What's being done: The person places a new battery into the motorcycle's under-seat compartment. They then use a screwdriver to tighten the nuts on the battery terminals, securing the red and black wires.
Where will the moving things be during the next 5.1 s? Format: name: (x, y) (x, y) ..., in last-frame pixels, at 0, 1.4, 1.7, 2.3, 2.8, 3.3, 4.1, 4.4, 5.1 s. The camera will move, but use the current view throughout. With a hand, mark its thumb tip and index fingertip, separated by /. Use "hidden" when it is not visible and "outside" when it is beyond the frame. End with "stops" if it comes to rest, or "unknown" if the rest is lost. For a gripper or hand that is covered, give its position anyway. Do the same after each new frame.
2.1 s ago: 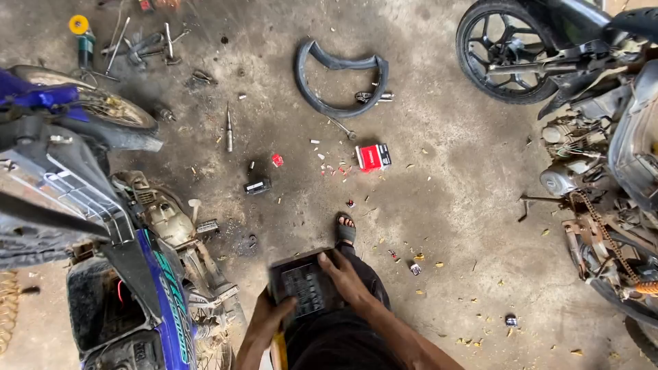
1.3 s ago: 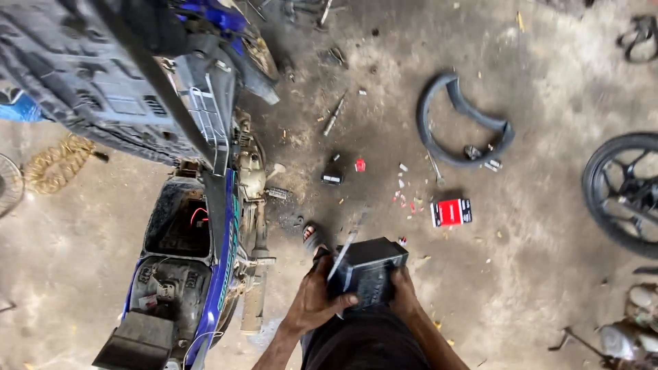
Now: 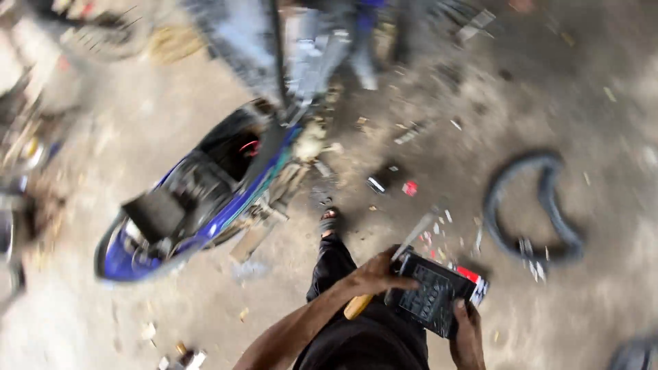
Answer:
black and blue motorcycle battery: (430, 294) (168, 182) (167, 182) (152, 182) (154, 186) (154, 186) (154, 186) (154, 186) (154, 192)
long yellow-handled screwdriver: (381, 275) (114, 243) (125, 244) stops
small clear plastic hardware bag: hidden hidden hidden (174, 173) (112, 178) (71, 200) (104, 211) (100, 214) hidden
small silver terminal nuts and bolts: hidden hidden hidden hidden hidden hidden hidden (125, 222) (173, 240)
left hand: (418, 286)/(405, 246) (116, 248)/(115, 244) (130, 245)/(121, 245) (141, 183)/(127, 196) (107, 179)/(110, 180) (73, 196)/(71, 197) (91, 225)/(108, 206) (114, 223)/(121, 208) (165, 238)/(174, 233)
right hand: (459, 299)/(447, 289) (145, 194)/(164, 174) (140, 189)/(166, 175) (170, 165)/(173, 170) (116, 180)/(114, 173) (64, 195)/(73, 192) (103, 210)/(95, 212) (103, 212)/(97, 208) (155, 184)/(131, 197)

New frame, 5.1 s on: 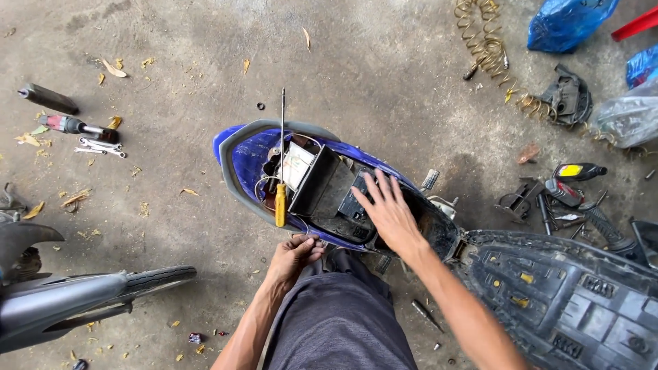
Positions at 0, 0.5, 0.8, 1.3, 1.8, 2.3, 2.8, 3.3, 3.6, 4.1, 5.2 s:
small silver terminal nuts and bolts: (311, 247) (263, 248) (284, 219) (323, 208) (332, 218) (337, 218) (323, 207) (322, 205) (316, 205) (317, 221) hidden
left hand: (313, 240)/(317, 237) (259, 242)/(269, 241) (283, 212)/(293, 211) (323, 204)/(330, 201) (319, 195)/(343, 212) (323, 201)/(347, 210) (318, 193)/(332, 200) (317, 191)/(331, 198) (313, 196)/(322, 197) (301, 201)/(327, 214) (327, 220)/(333, 226)
right hand: (377, 215)/(355, 190) (376, 223)/(381, 195) (363, 212)/(393, 214) (349, 201)/(381, 203) (336, 224)/(339, 217) (334, 226)/(336, 225) (361, 196)/(364, 200) (356, 192)/(356, 196) (357, 195)/(358, 196) (323, 231)/(324, 227) (343, 227)/(344, 231)

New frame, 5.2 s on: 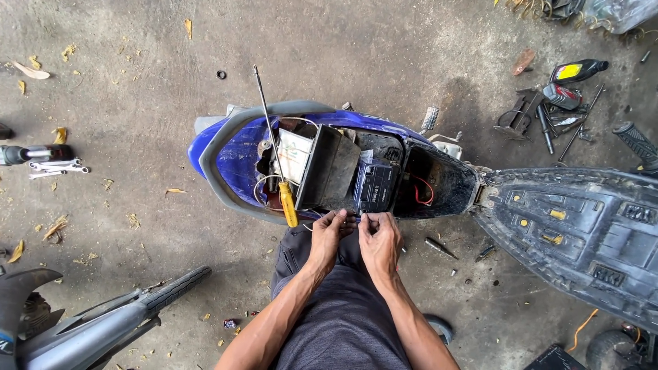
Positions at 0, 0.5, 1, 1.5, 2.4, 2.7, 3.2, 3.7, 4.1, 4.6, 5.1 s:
black and blue motorcycle battery: (375, 188) (375, 188) (375, 188) (375, 188) (402, 209) (419, 225) (433, 225) (407, 213) (379, 199) (365, 197) (364, 193)
left hand: (345, 210)/(353, 213) (349, 213)/(354, 215) (354, 212)/(354, 211) (325, 202)/(352, 203) (357, 202)/(354, 203) (348, 202)/(342, 196) (341, 192)/(339, 194) (349, 194)/(347, 197) (361, 209)/(359, 210) (378, 191)/(375, 190) (379, 188)/(376, 191)
right hand: (365, 216)/(368, 220) (368, 217)/(368, 220) (362, 223)/(361, 218) (358, 225)/(361, 217) (394, 218)/(431, 192) (418, 235)/(452, 213) (436, 242)/(459, 211) (412, 231)/(429, 195) (382, 215)/(405, 180) (362, 211)/(395, 180) (361, 212)/(396, 179)

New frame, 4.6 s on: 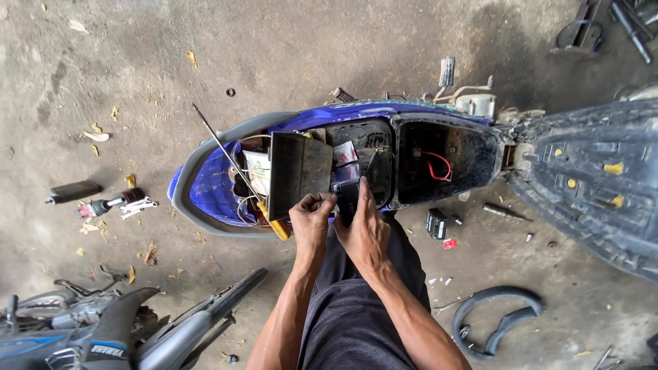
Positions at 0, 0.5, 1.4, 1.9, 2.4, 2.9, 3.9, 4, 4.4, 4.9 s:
black and blue motorcycle battery: (347, 197) (347, 193) (353, 192) (461, 213) (498, 165) (472, 157) (456, 153) (458, 153) (455, 152) (448, 151)
red battery wire: (439, 166) (439, 166) (439, 166) (439, 166) (426, 163) (412, 160) (415, 162) stops
left hand: (339, 197)/(336, 197) (342, 193)/(341, 196) (288, 227)/(298, 230) (427, 169)/(432, 166) (432, 177)/(428, 181) (412, 178)/(411, 180) (406, 183)/(406, 180) (406, 184)/(406, 179) (409, 189)/(407, 185) (413, 190)/(408, 185)
right hand: (337, 217)/(363, 178) (337, 218)/(364, 177) (341, 211)/(373, 178) (451, 224)/(490, 207) (491, 173)/(525, 156) (463, 160)/(499, 151) (448, 155)/(477, 145) (449, 156)/(476, 146) (444, 159)/(470, 149) (446, 155)/(469, 141)

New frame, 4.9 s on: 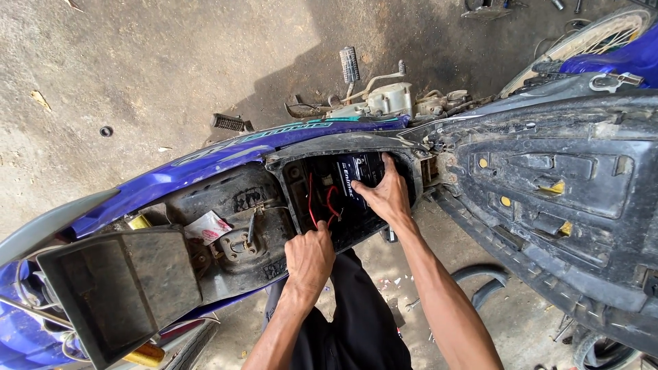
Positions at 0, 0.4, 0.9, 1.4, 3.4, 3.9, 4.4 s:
long yellow-handled screwdriver: (64, 326) (64, 326) (64, 326) (64, 326) hidden hidden (264, 320)
small silver terminal nuts and bolts: hidden hidden hidden hidden (338, 250) (352, 242) (353, 241)
red battery wire: (324, 203) (325, 204) (329, 202) (331, 202) (344, 203) stops
left hand: (325, 238)/(320, 231) (327, 237)/(323, 228) (347, 227)/(339, 226) (355, 222)/(347, 219) unknown
right hand: (357, 183)/(383, 156) (352, 182)/(377, 157) (354, 183)/(381, 161) (364, 214)/(364, 215) (344, 250)/(340, 241) (355, 241)/(354, 234) (356, 238)/(353, 231)

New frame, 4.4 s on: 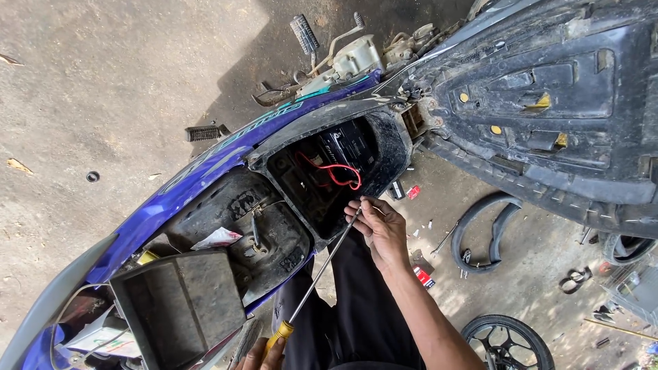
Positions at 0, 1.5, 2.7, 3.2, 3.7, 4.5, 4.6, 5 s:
long yellow-handled screwdriver: (301, 304) (299, 263) (298, 262) (299, 262) (289, 253) (293, 249) (295, 251) (302, 255)
left hand: (279, 352)/(278, 334) (303, 272)/(310, 237) (312, 256)/(315, 226) (314, 256)/(315, 225) (310, 250)/(309, 223) (319, 233)/(318, 224) (324, 230)/(323, 221) (333, 220)/(330, 213)
right hand: (364, 204)/(359, 198) (363, 188)/(369, 176) (362, 178)/(367, 174) stops

